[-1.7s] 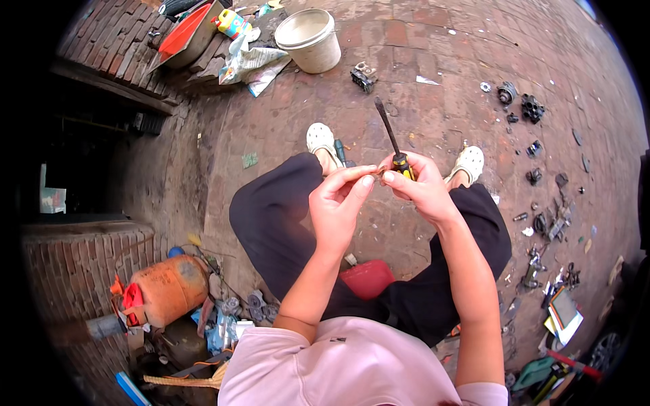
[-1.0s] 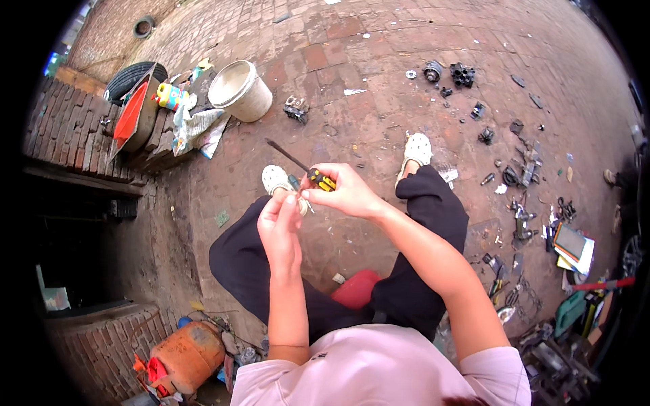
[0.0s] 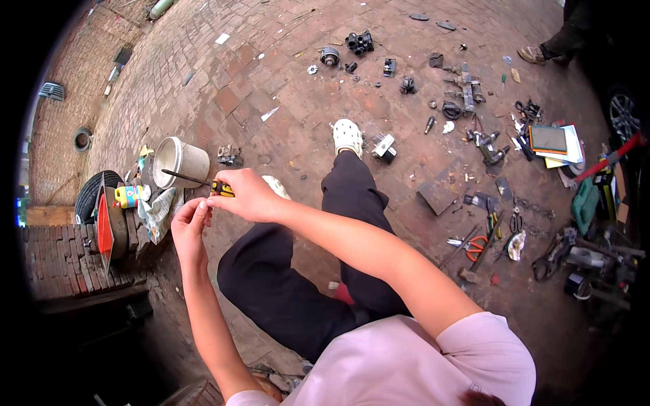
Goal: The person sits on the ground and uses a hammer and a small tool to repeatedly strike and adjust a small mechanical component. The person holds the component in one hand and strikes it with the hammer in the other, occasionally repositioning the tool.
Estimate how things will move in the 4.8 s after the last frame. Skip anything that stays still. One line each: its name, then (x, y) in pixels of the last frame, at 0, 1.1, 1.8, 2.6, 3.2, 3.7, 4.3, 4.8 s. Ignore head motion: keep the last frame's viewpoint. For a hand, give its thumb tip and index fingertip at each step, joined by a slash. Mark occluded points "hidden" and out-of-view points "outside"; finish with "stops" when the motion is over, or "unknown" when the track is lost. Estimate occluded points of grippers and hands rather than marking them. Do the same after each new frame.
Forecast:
yellow and black screwdriver: (211, 185) (245, 163) (303, 180) (302, 180) (303, 179) (299, 183) stops
small copper-coloured component: (207, 203) (239, 176) hidden hidden hidden hidden hidden hidden
left hand: (204, 202)/(208, 202) (235, 181)/(235, 175) (253, 198)/(256, 196) (265, 199)/(268, 196) (266, 201)/(270, 199) stops
right hand: (210, 204)/(222, 192) (240, 174)/(245, 178) (298, 187)/(301, 188) (298, 186)/(303, 185) (300, 184)/(303, 182) (299, 188)/(300, 183) stops

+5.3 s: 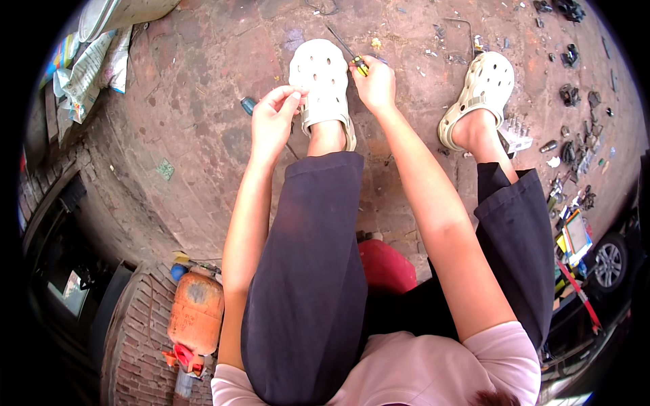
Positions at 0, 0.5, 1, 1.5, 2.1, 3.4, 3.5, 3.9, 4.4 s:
yellow and black screwdriver: (356, 60) (376, 61) (364, 24) (363, 55) (357, 59) (344, 41) (342, 37) (345, 41) (346, 45)
right hand: (353, 68)/(358, 63) (363, 69)/(375, 65) (370, 22)/(374, 19) (368, 58)/(367, 53) (361, 58)/(361, 55) (345, 43)/(337, 11) (342, 42)/(333, 14) (350, 54)/(348, 42) (350, 61)/(328, 40)

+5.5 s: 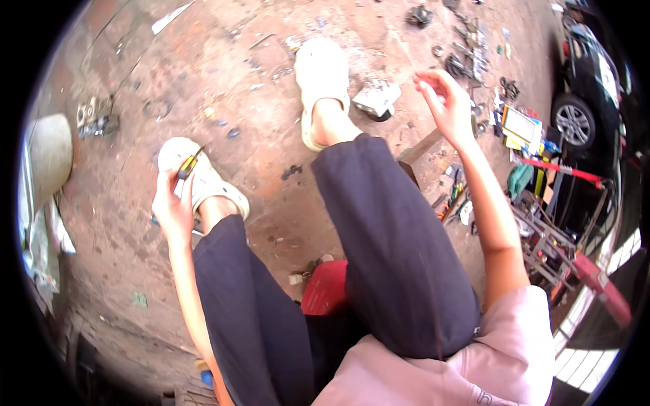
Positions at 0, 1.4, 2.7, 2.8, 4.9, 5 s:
yellow and black screwdriver: (190, 163) (158, 169) (174, 166) (176, 166) (180, 153) (179, 153)
hammer with dark wooden handle: hidden (435, 222) hidden hidden (256, 92) (257, 95)
left hand: (186, 177)/(178, 167) (146, 181)/(140, 174) (172, 176)/(161, 166) (174, 175)/(163, 163) (192, 155)/(185, 146) (192, 155)/(186, 146)
right hand: (420, 85)/(419, 75) (423, 231)/(434, 227) (315, 134)/(321, 125) (317, 135)/(323, 126) (257, 112)/(282, 110) (258, 112)/(284, 111)

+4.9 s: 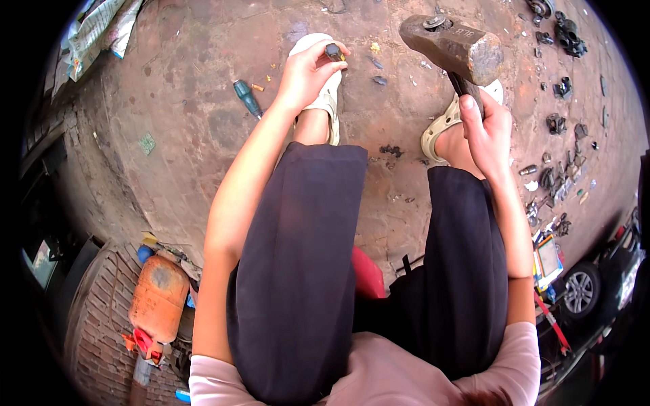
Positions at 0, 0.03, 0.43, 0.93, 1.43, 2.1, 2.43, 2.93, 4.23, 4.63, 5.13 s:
yellow and black screwdriver: (336, 54) (336, 53) (335, 59) (334, 61) (331, 63) (339, 67) (336, 63) (338, 56) (340, 55) (340, 58) (348, 61)
hammer with dark wooden handle: (462, 81) (460, 83) (445, 94) (417, 97) (416, 124) (425, 120) (423, 116) (414, 104) (419, 97) (413, 107) (409, 105)
right hand: (456, 96)/(462, 110) (456, 97)/(462, 112) (443, 101)/(458, 121) (412, 109)/(432, 109) (415, 132)/(427, 123) (420, 127)/(429, 121) (423, 122)/(428, 112) (416, 120)/(423, 118) (421, 113)/(444, 115) (416, 123)/(439, 119) (420, 121)/(442, 123)

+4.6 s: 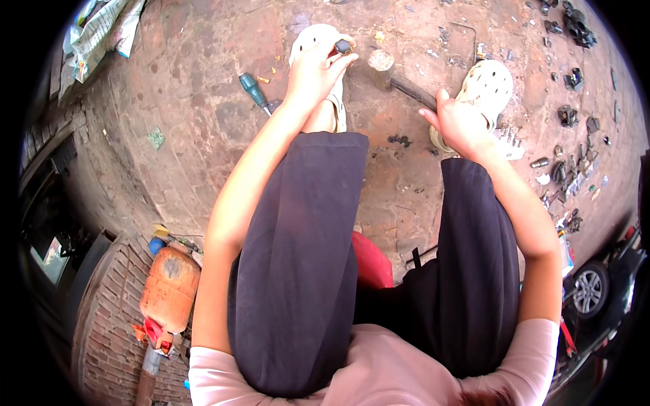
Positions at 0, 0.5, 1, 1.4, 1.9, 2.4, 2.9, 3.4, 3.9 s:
yellow and black screwdriver: (343, 47) (351, 50) (356, 53) (345, 50) (331, 48) (318, 46) (309, 45) (309, 54) hidden
hammer with dark wooden handle: (419, 95) (417, 93) (512, 77) (439, 99) (492, 44) (454, 70) (460, 54) stops
left hand: (353, 57)/(350, 43) (359, 60)/(355, 45) (363, 60)/(360, 43) (354, 62)/(353, 45) (339, 54)/(336, 43) (326, 48)/(320, 37) (317, 47)/(308, 34) (317, 57)/(309, 42) unknown
right hand: (424, 112)/(447, 107) (427, 109)/(450, 111) (488, 121)/(490, 111) (437, 127)/(459, 118) (479, 82)/(482, 78) (455, 73)/(476, 74) (354, 63)/(358, 50) (352, 62)/(356, 54) (352, 64)/(354, 54)

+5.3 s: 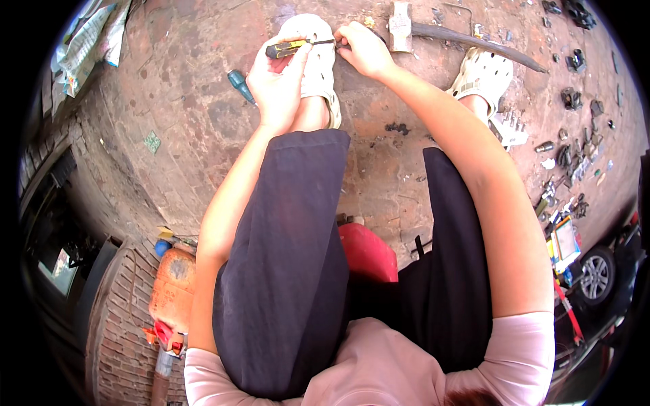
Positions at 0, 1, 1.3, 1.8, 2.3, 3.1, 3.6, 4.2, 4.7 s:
yellow and black screwdriver: hidden (298, 44) (304, 43) (312, 48) (318, 46) (328, 33) (326, 37) (307, 47) (321, 50)
hammer with dark wooden handle: (457, 37) (457, 37) (457, 37) (457, 37) (457, 37) (457, 37) (457, 37) (396, 41) (451, 45)
right hand: (340, 50)/(337, 39) (340, 48)/(339, 39) (341, 47)/(341, 32) (338, 49)/(337, 37) (339, 46)/(337, 37) (332, 42)/(334, 34) (463, 47)/(473, 33) (454, 45)/(462, 37) (459, 55)/(470, 52)

